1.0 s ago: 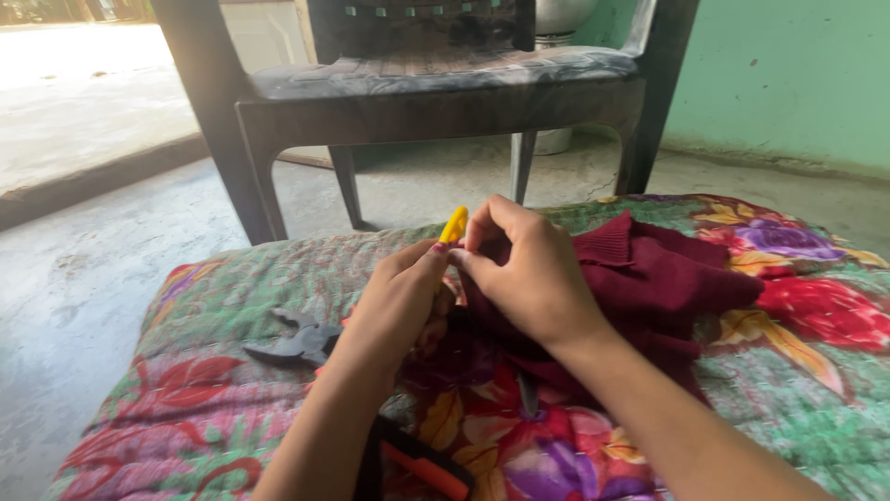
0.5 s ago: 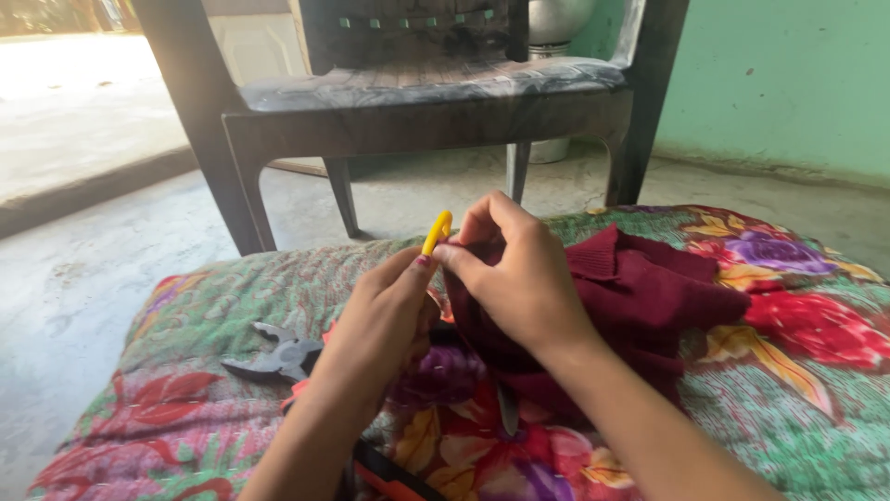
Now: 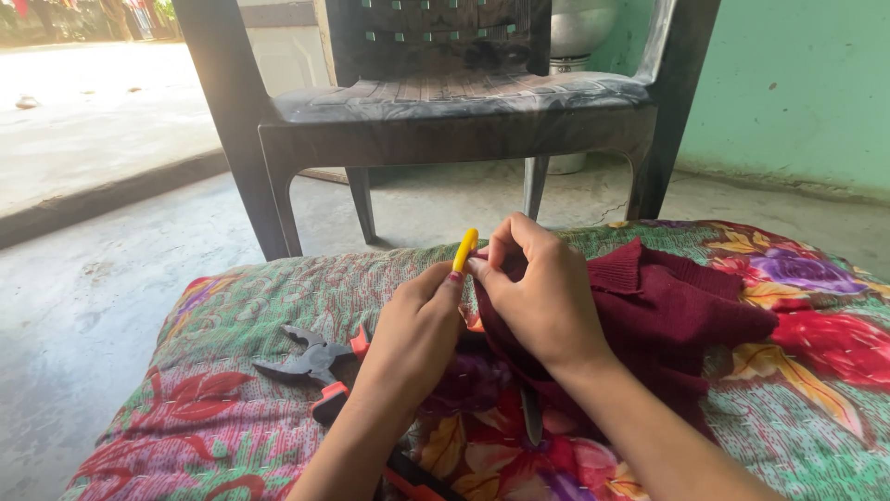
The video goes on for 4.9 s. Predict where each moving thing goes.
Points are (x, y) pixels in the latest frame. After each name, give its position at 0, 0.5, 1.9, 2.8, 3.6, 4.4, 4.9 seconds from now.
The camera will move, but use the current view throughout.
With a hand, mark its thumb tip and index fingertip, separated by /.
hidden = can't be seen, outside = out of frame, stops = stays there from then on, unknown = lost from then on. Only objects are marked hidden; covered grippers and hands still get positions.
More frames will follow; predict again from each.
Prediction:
yellow-handled scissors: (459, 264) (449, 259) (457, 267) (458, 268) (460, 259) (453, 267) (451, 284)
left hand: (454, 271)/(467, 273) (439, 271)/(462, 293) (450, 276)/(461, 301) (449, 287)/(468, 298) (452, 268)/(473, 260) (444, 269)/(469, 288) (444, 272)/(474, 278)
right hand: (473, 258)/(499, 259) (456, 279)/(481, 277) (469, 269)/(497, 271) (468, 269)/(498, 272) (474, 259)/(498, 267) (474, 254)/(496, 259) (473, 256)/(493, 261)

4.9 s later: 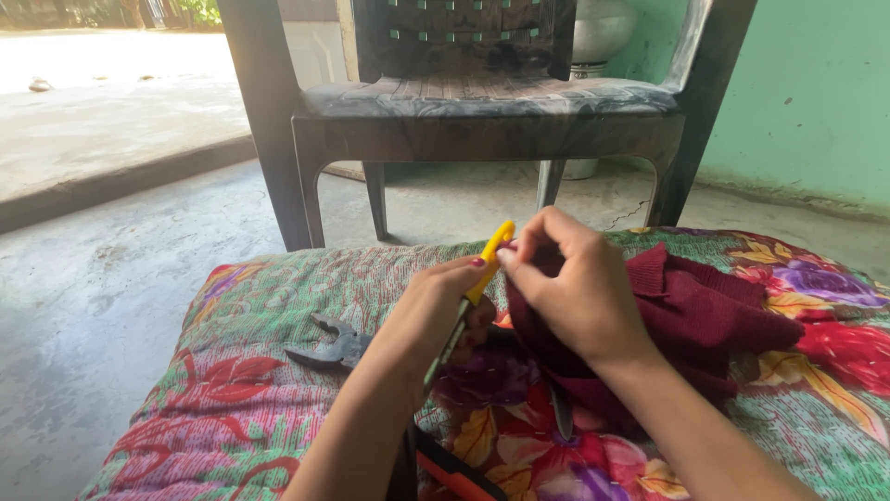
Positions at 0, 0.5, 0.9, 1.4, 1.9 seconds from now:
left hand: (476, 269)/(503, 276) (474, 263)/(501, 280) (472, 248)/(498, 276) (472, 260)/(499, 272) (467, 257)/(496, 266)
right hand: (504, 255)/(525, 259) (496, 269)/(525, 270) (510, 243)/(527, 241) (503, 242)/(511, 233) (502, 270)/(499, 236)

